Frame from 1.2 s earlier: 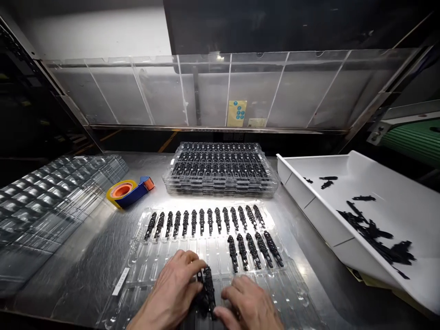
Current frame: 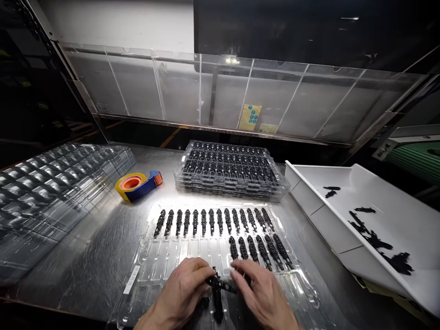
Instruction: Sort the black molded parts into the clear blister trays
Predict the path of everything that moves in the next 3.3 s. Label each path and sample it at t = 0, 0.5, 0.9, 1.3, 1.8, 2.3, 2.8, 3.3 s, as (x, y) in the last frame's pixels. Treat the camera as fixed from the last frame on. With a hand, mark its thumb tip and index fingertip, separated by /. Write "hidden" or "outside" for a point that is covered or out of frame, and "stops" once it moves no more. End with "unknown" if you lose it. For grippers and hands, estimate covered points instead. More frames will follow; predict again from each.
black molded part: (221, 284) (239, 270) (229, 253) (225, 245) (225, 249) stops
black molded part: (218, 303) (218, 303) (218, 297) (218, 295) (223, 260) (216, 246) stops
black molded part: hidden hidden hidden hidden hidden hidden (193, 283) (208, 261)
left hand: (205, 283)/(218, 278) (223, 267)/(236, 260) (211, 274)/(216, 269) (209, 280)/(217, 271) (212, 248)/(212, 256) (213, 262)/(221, 267) (172, 280)/(185, 277) (199, 241)/(201, 241)
right hand: (234, 269)/(229, 267) (241, 275)/(233, 269) (237, 264)/(229, 256) (227, 259)/(225, 257) (230, 271)/(222, 264) (235, 257)/(226, 247) (207, 294)/(203, 291) (212, 278)/(209, 262)

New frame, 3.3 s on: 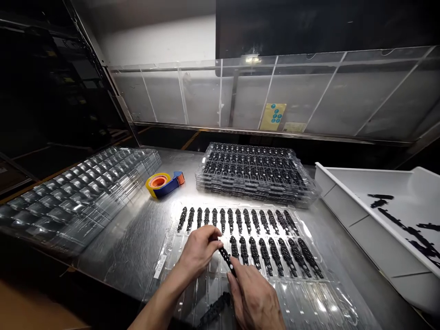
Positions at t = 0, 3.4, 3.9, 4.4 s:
black molded part: (228, 260) hidden hidden (237, 254)
bunch of black molded parts: hidden outside outside (368, 261)
right hand: (232, 278)/(228, 261) outside outside (371, 271)/(358, 247)

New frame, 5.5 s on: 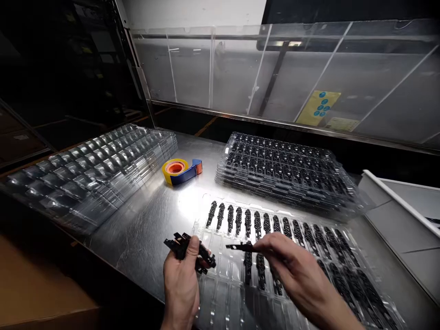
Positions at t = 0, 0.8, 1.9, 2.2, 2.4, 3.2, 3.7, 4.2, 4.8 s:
black molded part: (242, 247) (236, 258) (237, 275) stops
black molded part: hidden hidden (227, 261) (225, 264) (221, 253) stops
black molded part: hidden hidden hidden hidden hidden (217, 256) hidden hidden (217, 243)
black molded part: hidden hidden hidden hidden hidden hidden (208, 248) (212, 236) (206, 242)
bunch of black molded parts: (190, 251) (203, 256) (179, 263) (198, 255) (210, 260) (186, 247) (200, 255) (176, 251) (181, 252)
left hand: (198, 236)/(198, 248) (214, 248)/(208, 253) (193, 256)/(190, 245) (210, 259)/(207, 258) (217, 264)/(217, 261) (193, 255)/(189, 248) (198, 262)/(199, 256) (173, 262)/(172, 251) (177, 266)/(176, 255)
right hand: (263, 252)/(254, 254) (238, 258)/(231, 253) (237, 238)/(232, 248) (230, 241)/(227, 241) (224, 246)/(220, 243) (219, 271)/(223, 284) (209, 245)/(206, 240) (216, 231)/(216, 234) (194, 278)/(194, 285)

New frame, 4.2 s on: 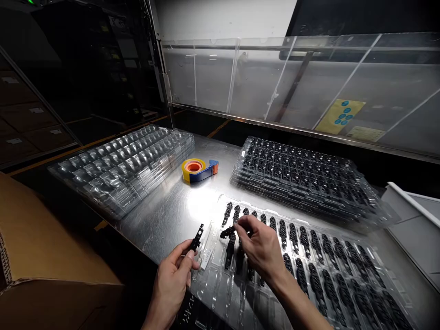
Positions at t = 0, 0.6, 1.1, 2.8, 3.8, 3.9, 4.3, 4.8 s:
bunch of black molded parts: (197, 240) (200, 242) (213, 264) hidden hidden hidden hidden hidden
bunch of black molded parts: hidden hidden hidden hidden outside hidden (313, 281) (229, 277)
left hand: (196, 248)/(192, 241) (199, 253)/(195, 245) (203, 272)/(206, 268) unknown
right hand: (235, 226)/(234, 229) (215, 266)/(214, 272) (223, 259)/(217, 247) outside outside outside (318, 307)/(311, 271) (280, 288)/(272, 275)

